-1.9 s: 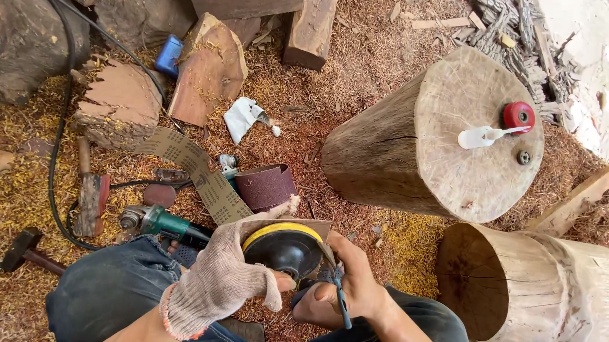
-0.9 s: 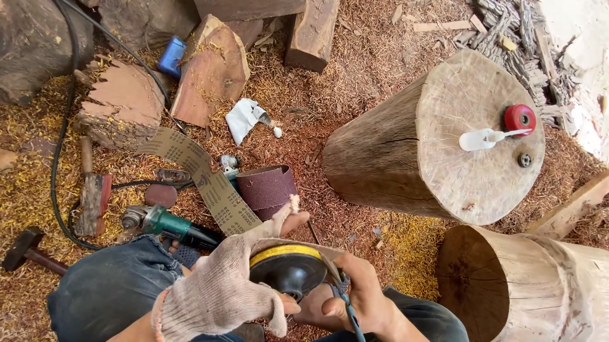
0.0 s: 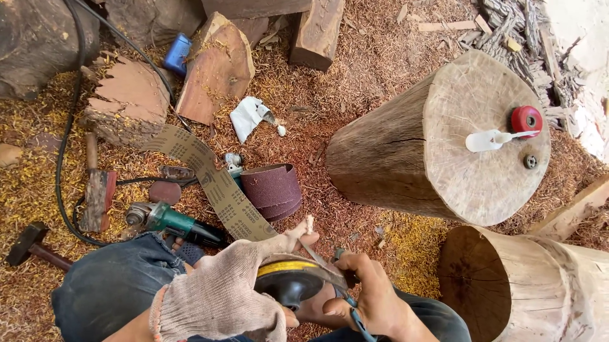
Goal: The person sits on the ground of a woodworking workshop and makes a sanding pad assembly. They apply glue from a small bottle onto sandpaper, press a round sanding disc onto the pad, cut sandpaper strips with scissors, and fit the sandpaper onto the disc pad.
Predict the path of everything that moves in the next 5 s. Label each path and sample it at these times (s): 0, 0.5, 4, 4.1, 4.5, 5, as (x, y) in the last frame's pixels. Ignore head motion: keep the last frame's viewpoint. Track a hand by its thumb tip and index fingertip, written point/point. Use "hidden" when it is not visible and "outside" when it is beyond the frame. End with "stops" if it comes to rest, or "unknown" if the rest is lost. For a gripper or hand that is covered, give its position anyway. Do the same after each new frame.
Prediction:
large black and yellow sanding pad: (288, 281) (288, 299) hidden hidden (285, 294) (289, 276)
teal-handled scissors: (341, 285) (335, 294) (337, 293) (334, 295) (335, 289) (341, 285)
left hand: (285, 322)/(303, 228) outside/(311, 252) unknown
right hand: (331, 313)/(343, 263) outside/(338, 272) (326, 333)/(336, 268) (327, 328)/(337, 270) (322, 335)/(328, 258) (323, 328)/(328, 273)

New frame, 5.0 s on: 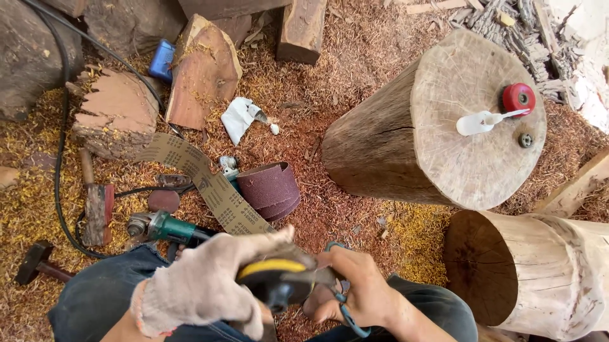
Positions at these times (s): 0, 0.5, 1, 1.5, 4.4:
large black and yellow sanding pad: (274, 278) (283, 250) (273, 274) (277, 278) hidden
left hand: (260, 320)/(289, 234) (294, 282)/(273, 213) (286, 306)/(269, 230) (296, 312)/(272, 243) unknown
right hand: (313, 326)/(316, 271) (313, 300)/(309, 242) (308, 299)/(321, 255) (312, 331)/(328, 248) (309, 333)/(325, 267)

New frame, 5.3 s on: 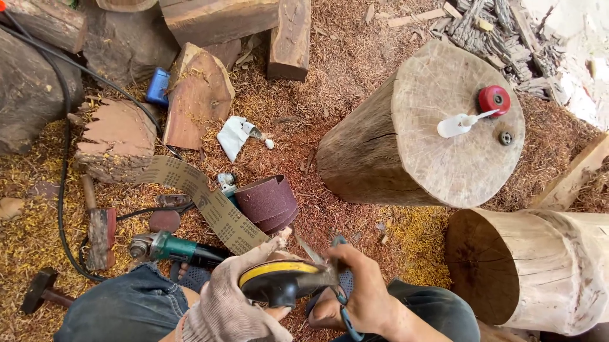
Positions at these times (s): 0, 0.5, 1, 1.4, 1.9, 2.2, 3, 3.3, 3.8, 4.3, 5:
large black and yellow sanding pad: (280, 280) (272, 280) (263, 280) (255, 281) (284, 285) (252, 220) (409, 95) (415, 82) (415, 82) (415, 82) hidden
teal-handled scissors: (332, 276) (328, 282) (325, 293) (394, 237) (516, 205) (527, 162) (449, 142) (464, 141) stops
maroon sandpaper roll: (266, 203) (266, 203) (266, 203) (266, 203) (266, 203) (266, 203) (266, 203) (266, 203) (252, 196) (261, 152) (312, 190)
right hand: (321, 322)/(333, 249) (318, 323)/(331, 252) (314, 322)/(325, 273) (369, 269)/(389, 230) (499, 209)/(537, 199) (510, 171)/(534, 164) (447, 160)/(471, 148) (418, 185)/(421, 178) (262, 204)/(262, 209) (292, 182)/(281, 165) (328, 201)/(320, 190)

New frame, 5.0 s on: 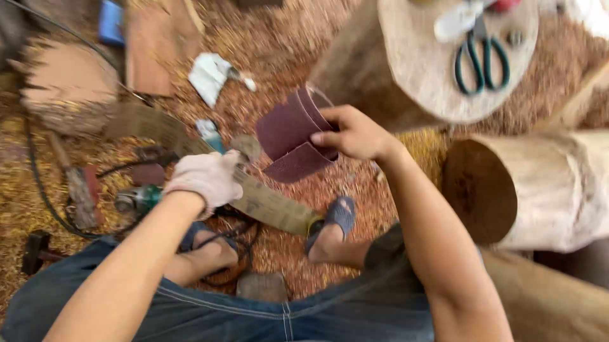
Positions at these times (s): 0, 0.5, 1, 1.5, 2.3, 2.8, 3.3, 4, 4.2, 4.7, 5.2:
maroon sandpaper roll: (297, 133) (326, 157) (365, 174) (306, 189) (234, 191) (271, 191) (252, 176) (259, 173) (244, 178) (243, 172) (237, 169)
long sandpaper strip with tan printed backing: (243, 192) (243, 192) (180, 162) (140, 122) (217, 118) stops
small black sanding disc with maroon face: (147, 174) (147, 174) (147, 174) (147, 174) (147, 174) (147, 174) (106, 179) (241, 198) (284, 204) (326, 225) (320, 243)
left hand: (236, 187)/(234, 162) (313, 201)/(296, 193) (302, 212)/(295, 210) (174, 131)/(175, 124) (85, 209)/(58, 176) (139, 211)/(96, 194) (158, 199)/(110, 191) unknown
right hand: (314, 142)/(304, 131) (358, 167)/(350, 155) (392, 159)/(381, 151) (284, 164)/(291, 160) (202, 155)/(210, 156) (274, 171)/(278, 154) (417, 217)/(417, 209) (353, 208)/(350, 205) (334, 229)/(329, 230) (340, 226)/(335, 219) (331, 231)/(325, 233)

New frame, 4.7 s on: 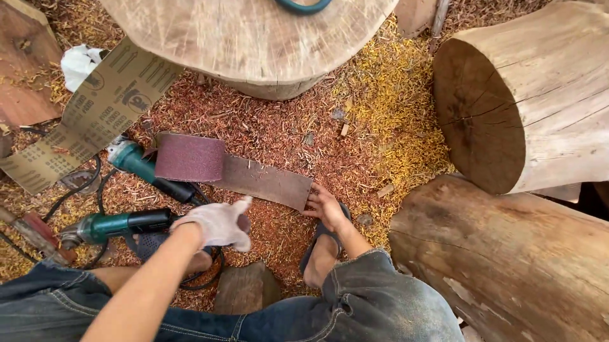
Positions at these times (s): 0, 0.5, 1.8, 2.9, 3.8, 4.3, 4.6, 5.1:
small white glue bottle: outside outside outside (316, 198) (294, 203) (305, 201) (295, 196) (295, 197)
maroon sandpaper roll: (190, 158) (183, 156) (148, 168) stops
small black sanding disc with maroon face: (242, 223) (253, 242) outside hidden hidden hidden hidden hidden
left hand: (240, 250)/(247, 198) (250, 261)/(256, 216) (154, 107)/outside (246, 211)/(233, 192) (296, 245)/(284, 210) (289, 245)/(279, 210) (266, 235)/(253, 209) unknown
right hand: (314, 192)/(310, 183) (303, 200)/(299, 203) (355, 154)/(352, 139) (313, 210)/(317, 192) (291, 210)/(296, 194) (301, 208)/(306, 193) (293, 204)/(298, 189) (292, 204)/(295, 191)

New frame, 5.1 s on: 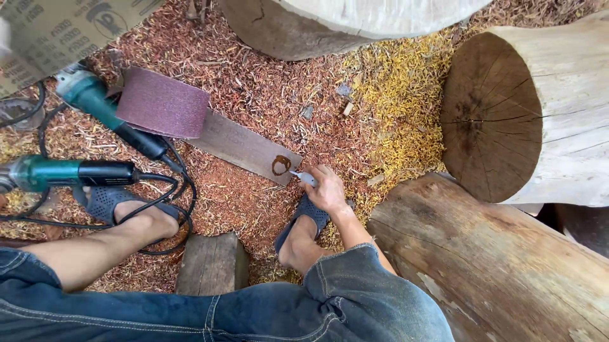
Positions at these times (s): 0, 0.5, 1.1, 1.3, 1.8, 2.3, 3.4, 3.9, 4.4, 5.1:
small white glue bottle: (306, 178) (304, 177) (423, 174) outside hidden hidden hidden hidden hidden hidden
small black sanding disc with maroon face: hidden hidden hidden hidden (269, 173) (293, 181) (297, 180) (297, 181) (296, 182) (308, 186)
right hand: (301, 184)/(307, 171) (301, 182)/(305, 170) (410, 182)/(415, 159) (575, 73)/outside (489, 100)/(536, 66) (315, 191)/(319, 186) (309, 187)/(310, 186) (309, 187)/(309, 186) (308, 188)/(309, 187) (367, 196)/(367, 191)

